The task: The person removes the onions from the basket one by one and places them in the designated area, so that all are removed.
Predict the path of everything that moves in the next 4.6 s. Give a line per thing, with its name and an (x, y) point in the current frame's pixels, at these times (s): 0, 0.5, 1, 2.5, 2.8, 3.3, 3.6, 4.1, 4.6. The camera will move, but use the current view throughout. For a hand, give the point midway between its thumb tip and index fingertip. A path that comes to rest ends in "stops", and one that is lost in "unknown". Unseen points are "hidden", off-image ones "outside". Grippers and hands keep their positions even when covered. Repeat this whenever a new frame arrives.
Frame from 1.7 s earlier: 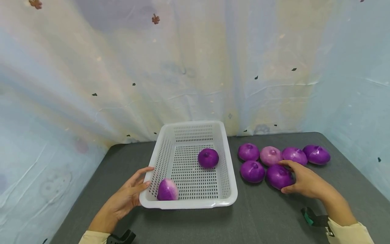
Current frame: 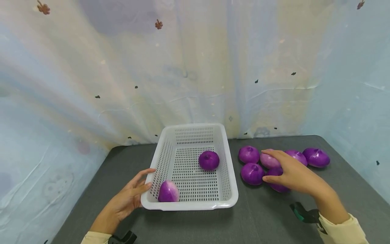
right hand: (260, 165) (236, 159) (209, 161) (204, 165) (204, 167) (204, 168) (201, 165) (200, 157) (204, 156)

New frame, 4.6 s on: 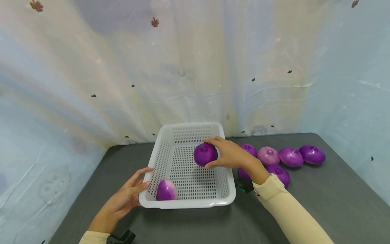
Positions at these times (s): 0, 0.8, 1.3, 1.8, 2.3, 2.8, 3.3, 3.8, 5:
dark purple onion: (205, 155) (238, 152) (261, 156) (283, 162) (299, 166) (304, 172) (304, 176) stops
right hand: (202, 155) (235, 152) (259, 156) (280, 163) (297, 166) (301, 171) (300, 177) (299, 176) (241, 156)

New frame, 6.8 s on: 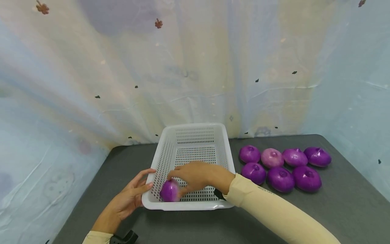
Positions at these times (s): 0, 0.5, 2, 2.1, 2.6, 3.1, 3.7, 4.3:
purple onion with pale base: (170, 192) (172, 192) (183, 188) (182, 186) (182, 180) (201, 173) (224, 173) (247, 177)
right hand: (170, 192) (170, 194) (180, 190) (180, 188) (178, 181) (196, 173) (220, 173) (242, 178)

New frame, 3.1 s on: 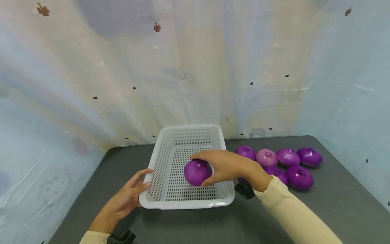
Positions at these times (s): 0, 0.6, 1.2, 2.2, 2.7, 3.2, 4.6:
purple onion with pale base: (197, 172) (220, 172) (242, 176) (261, 171) (284, 161) (302, 161) (329, 176)
right hand: (193, 172) (216, 172) (237, 176) (258, 171) (282, 161) (300, 159) (328, 175)

